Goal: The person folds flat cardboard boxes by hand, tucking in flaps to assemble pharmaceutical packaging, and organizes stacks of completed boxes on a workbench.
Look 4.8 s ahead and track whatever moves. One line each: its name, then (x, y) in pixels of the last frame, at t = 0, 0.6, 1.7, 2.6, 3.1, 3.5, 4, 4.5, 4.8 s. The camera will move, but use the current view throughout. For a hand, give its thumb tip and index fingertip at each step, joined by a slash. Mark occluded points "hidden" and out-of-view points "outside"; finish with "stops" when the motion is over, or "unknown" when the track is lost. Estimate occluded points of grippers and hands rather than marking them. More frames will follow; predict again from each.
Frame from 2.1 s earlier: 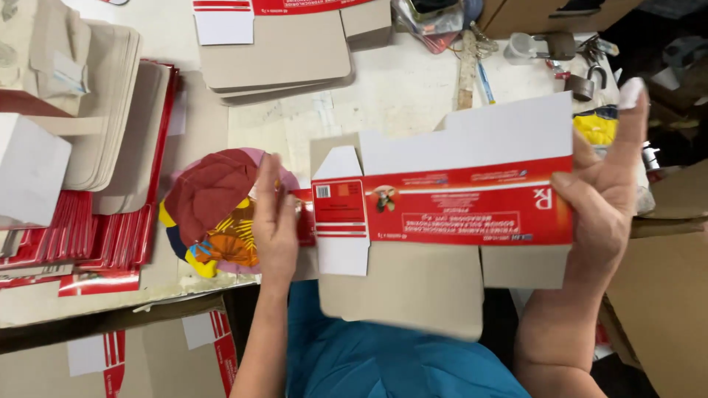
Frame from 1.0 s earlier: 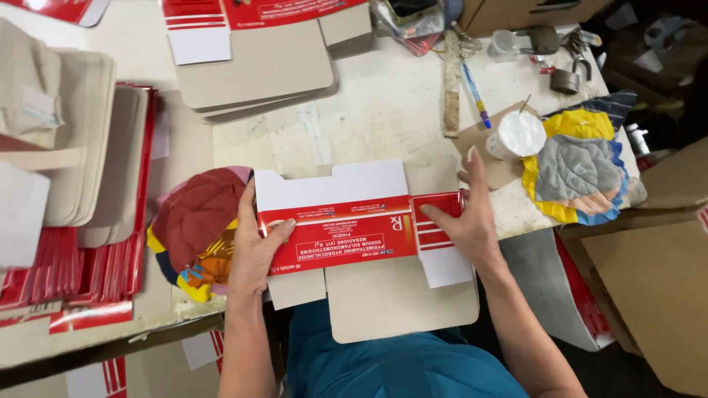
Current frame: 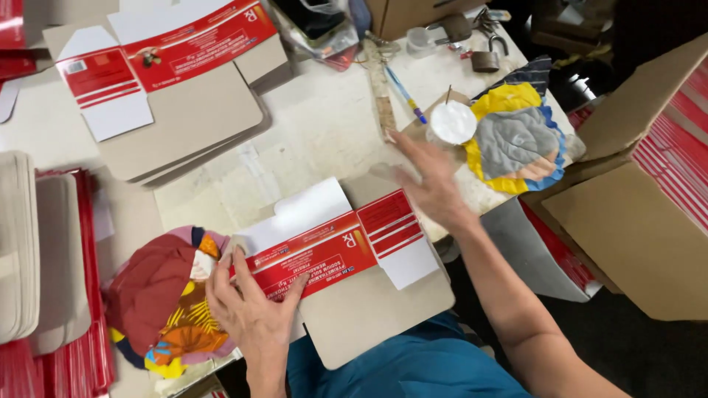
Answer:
red and white cardboard box: (343, 263) (347, 259) (300, 295) (314, 319) (348, 298) (353, 285) (325, 268) (296, 263) (291, 264)
red and white cardboard box: (171, 83) (171, 83) (171, 83) (171, 83) (171, 83) (171, 83) (171, 83) (171, 83) (176, 65)
left hand: (306, 280)/(235, 253) (305, 280)/(239, 253) (292, 282)/(247, 260) (323, 271)/(315, 276) (345, 251)/(331, 249) (341, 241)/(330, 244) (280, 232)/(268, 229) (290, 227)/(271, 199) (291, 227)/(275, 200)
right hand: (401, 174)/(403, 130) (405, 172)/(384, 163) (349, 204)/(327, 184) (328, 241)/(274, 171) (319, 232)/(250, 185) (378, 158)/(364, 112) (348, 179)/(342, 141) (179, 149)/(122, 92) (124, 107)/(46, 87)

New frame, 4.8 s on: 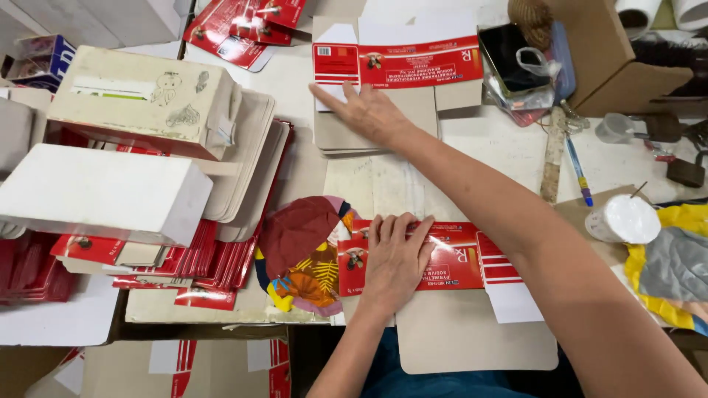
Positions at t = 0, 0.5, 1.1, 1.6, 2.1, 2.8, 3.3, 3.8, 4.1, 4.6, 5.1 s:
red and white cardboard box: (445, 276) (344, 274) stops
red and white cardboard box: (389, 83) (405, 256) (470, 273) (468, 289) (425, 287) (453, 291) (451, 294) (456, 290) (451, 289) (447, 298) (457, 301)
left hand: (432, 244)/(429, 217) (376, 264)/(362, 238) (365, 261)/(358, 237) (359, 251)/(369, 219) (349, 259)/(350, 240) (412, 294)/(367, 241) (409, 293)/(367, 242) (413, 294)/(368, 247) (412, 287)/(369, 260) (420, 284)/(400, 248) (452, 252)/(443, 237)
right hand: (344, 102)/(313, 74) (388, 309)/(349, 258) (595, 219)/(673, 156) (569, 248)/(589, 184) (482, 266)/(525, 214) (557, 240)/(575, 204) (567, 231)/(566, 210) (550, 235)/(532, 222) (426, 240)/(397, 229) (507, 250)/(536, 212) (493, 298)/(516, 206)

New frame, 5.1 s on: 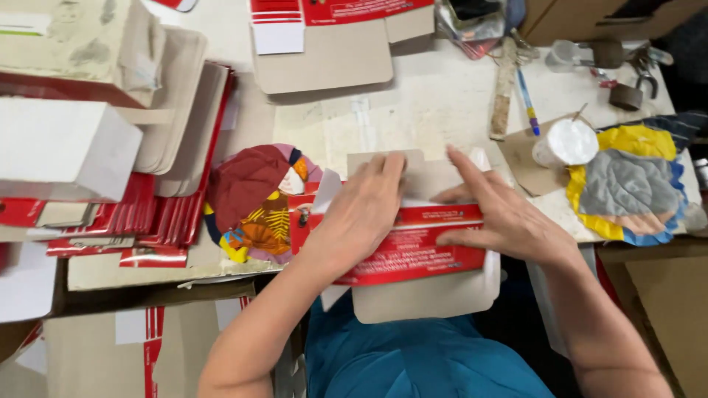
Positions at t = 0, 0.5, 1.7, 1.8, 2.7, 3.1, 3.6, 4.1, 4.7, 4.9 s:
red and white cardboard box: (409, 243) (453, 243) (421, 219) (418, 217) (340, 212) stops
red and white cardboard box: (332, 39) (332, 39) (332, 39) (332, 39) (384, 214) (445, 182) (466, 234) (397, 233) (415, 226) (411, 234)
left hand: (402, 193)/(394, 180) (429, 225)/(414, 228) (415, 217)/(395, 167) (415, 216)/(394, 166) (389, 198)/(373, 153) (312, 188)/(283, 155) (350, 197)/(341, 160) (294, 196)/(311, 178) (388, 233)/(335, 181) (386, 236)/(337, 185)
right hand: (446, 238)/(465, 142) (409, 200)/(380, 109) (407, 145)/(409, 88) (371, 126)/(366, 53) (477, 190)/(517, 123) (600, 146)/outside (575, 158)/(646, 58) (457, 183)/(501, 127) (460, 188)/(504, 131) (549, 171)/(552, 139)

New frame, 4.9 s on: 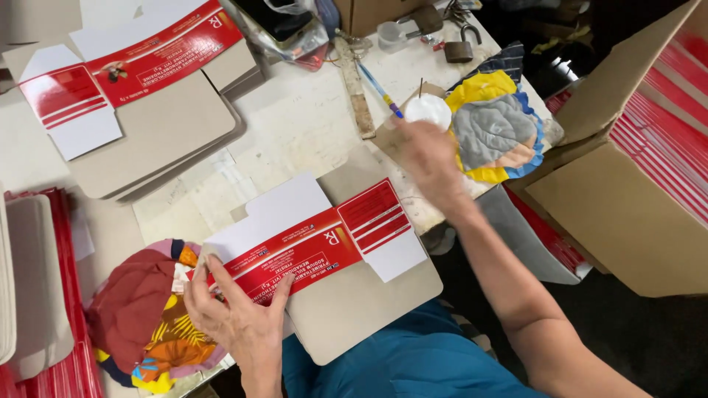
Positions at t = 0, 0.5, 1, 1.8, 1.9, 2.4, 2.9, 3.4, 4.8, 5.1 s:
red and white cardboard box: (321, 260) (321, 257) (311, 265) (303, 275) (313, 275) (310, 291) (323, 291) (302, 277) (298, 272) (295, 276)
left hand: (293, 278)/(211, 259) (291, 277)/(211, 258) (288, 272)/(221, 271) (293, 260)/(254, 225) (276, 227)/(255, 173) (324, 273)/(305, 277) (318, 252)/(300, 253) (259, 259)/(242, 248) (312, 263)/(283, 238) (310, 262)/(271, 228)
right hand: (411, 146)/(398, 119) (401, 147)/(389, 120) (323, 182)/(302, 169) (363, 201)/(381, 143) (380, 188)/(412, 127) (331, 235)/(283, 160) (318, 235)/(251, 174) (328, 185)/(309, 147) (357, 204)/(328, 170) (272, 170)/(237, 139)

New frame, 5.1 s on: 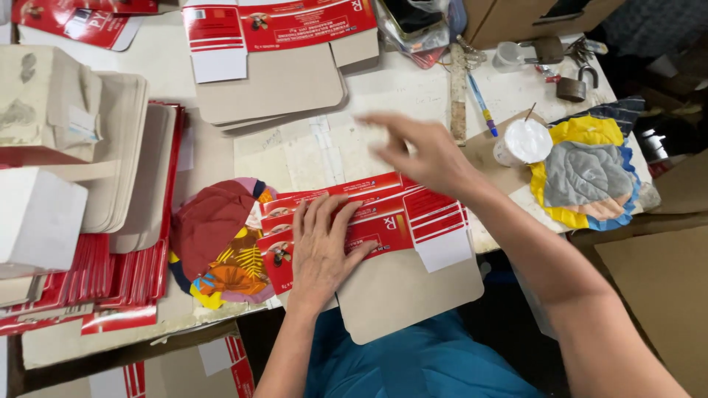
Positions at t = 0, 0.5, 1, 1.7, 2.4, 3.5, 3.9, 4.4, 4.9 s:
red and white cardboard box: (376, 249) (369, 252) (363, 256) (265, 257) stops
red and white cardboard box: (277, 50) (277, 50) (277, 50) (341, 236) (434, 227) (358, 244) (383, 235) (384, 242) (390, 242)
left hand: (374, 245)/(353, 202) (375, 245)/(347, 200) (373, 250)/(349, 198) (363, 253)/(340, 228) (293, 212)/(269, 177) (272, 223)/(249, 189) (350, 240)/(287, 199) (350, 247)/(295, 204) (352, 247)/(297, 206)
right hand: (376, 150)/(359, 113) (229, 217)/(181, 153) (231, 99)/(202, 16) (325, 265)/(266, 225) (553, 153)/(628, 63) (405, 201)/(442, 137) (419, 194)/(462, 127) (547, 164)/(531, 140) (484, 173)/(469, 165)

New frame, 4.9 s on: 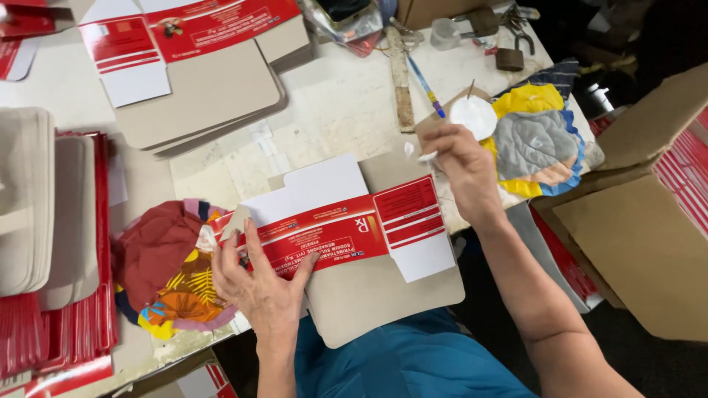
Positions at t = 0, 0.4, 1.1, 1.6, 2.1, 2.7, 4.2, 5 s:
red and white cardboard box: (354, 245) (337, 255) (333, 263) (340, 275) (353, 276) (326, 276) (397, 287) (397, 287)
red and white cardboard box: (194, 64) (194, 64) (194, 64) (194, 64) (194, 64) (194, 64) (314, 247) (388, 233)
left hand: (317, 257)/(250, 228) (313, 253)/(252, 244) (298, 213)/(292, 160) (354, 267)/(336, 269) (356, 245)/(339, 238) (324, 256)/(296, 217) (336, 254)/(288, 207) (239, 247)/(232, 207)
right hand: (435, 159)/(418, 154) (278, 220)/(237, 213) (408, 189)/(462, 134) (361, 229)/(328, 140) (351, 223)/(287, 156) (369, 188)/(366, 151) (373, 226)/(351, 153) (475, 160)/(479, 79)

